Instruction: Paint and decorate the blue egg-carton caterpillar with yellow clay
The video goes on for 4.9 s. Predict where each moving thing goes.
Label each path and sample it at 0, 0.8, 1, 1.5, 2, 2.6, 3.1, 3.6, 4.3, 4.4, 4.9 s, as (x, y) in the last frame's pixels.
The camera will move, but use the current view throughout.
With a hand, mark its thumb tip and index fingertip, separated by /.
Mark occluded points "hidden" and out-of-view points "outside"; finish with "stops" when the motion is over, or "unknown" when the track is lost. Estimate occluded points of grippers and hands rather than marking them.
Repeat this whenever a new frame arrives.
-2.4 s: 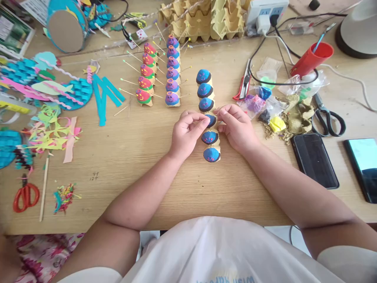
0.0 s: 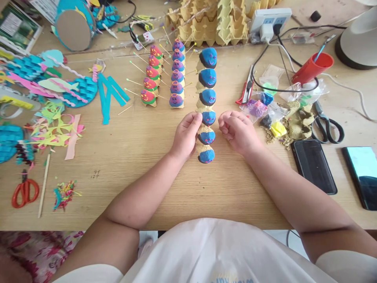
left hand: (202, 108)/(202, 122) (209, 115)/(204, 129) (209, 115)/(204, 129) (208, 115)/(204, 128) (212, 118)/(204, 128) (211, 116)/(204, 128) (210, 115)/(204, 128) (210, 115)/(206, 128) (210, 117)/(206, 128) (210, 117)/(206, 128) (198, 105)/(203, 119)
right hand: (219, 116)/(223, 122) (204, 130)/(211, 133) (204, 128)/(211, 134) (205, 128)/(210, 132) (204, 128)/(210, 132) (204, 125)/(212, 131) (204, 128)/(209, 133) (207, 128)/(211, 134) (201, 127)/(214, 133) (201, 127)/(214, 133) (212, 125)/(217, 122)

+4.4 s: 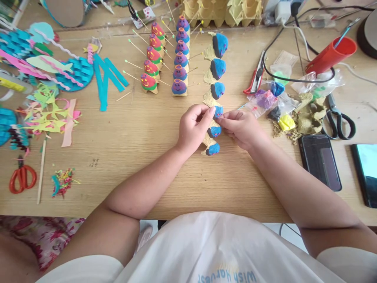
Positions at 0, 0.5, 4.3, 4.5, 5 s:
blue egg-carton caterpillar: (215, 98) (211, 98) (217, 106) stops
left hand: (217, 105)/(211, 118) (204, 91)/(208, 108) (206, 93)/(214, 106) (207, 95)/(214, 106) (210, 97)/(213, 109)
right hand: (207, 116)/(220, 124) (218, 114)/(224, 111) (232, 100)/(229, 118) (224, 107)/(227, 120) (220, 111)/(227, 121)

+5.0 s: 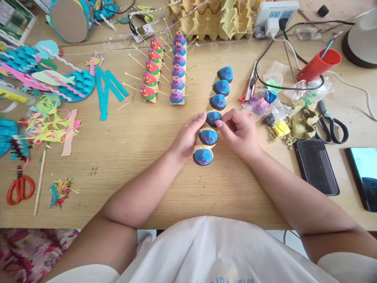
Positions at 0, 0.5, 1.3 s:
left hand: (206, 106)/(209, 117) (203, 105)/(209, 115) (199, 102)/(210, 112)

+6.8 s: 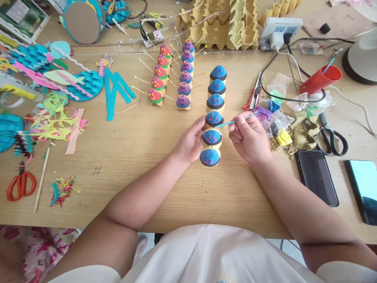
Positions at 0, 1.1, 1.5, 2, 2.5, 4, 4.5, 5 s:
thin blue sculpting tool: (237, 120) (240, 129) (240, 129) (239, 130) (239, 130) (239, 132) (239, 137) (244, 139)
right hand: (240, 114)/(237, 120) (224, 126)/(229, 132) (224, 128)/(229, 133) (224, 128)/(229, 133) (223, 128)/(229, 135) (222, 131)/(227, 135) (219, 136)/(225, 139) (226, 134)/(230, 140)

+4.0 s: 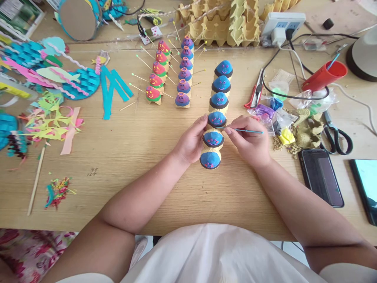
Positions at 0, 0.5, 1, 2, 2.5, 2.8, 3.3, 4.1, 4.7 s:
thin blue sculpting tool: (242, 130) (241, 136) (246, 137) (247, 139) (245, 132) (246, 134) (247, 138) (244, 134) (243, 135)

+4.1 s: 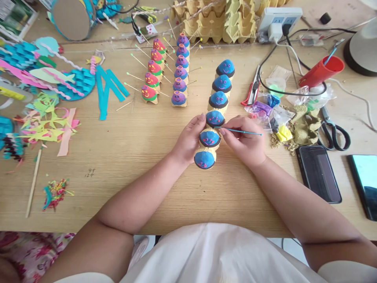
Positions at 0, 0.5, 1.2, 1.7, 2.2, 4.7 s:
thin blue sculpting tool: (240, 131) (239, 132) (239, 137) (241, 134) (242, 131) (249, 111)
right hand: (215, 131)/(222, 134) (214, 130)/(222, 134) (213, 133)/(226, 136) (218, 131)/(229, 135) (220, 129)/(228, 133) (241, 109)/(244, 113)

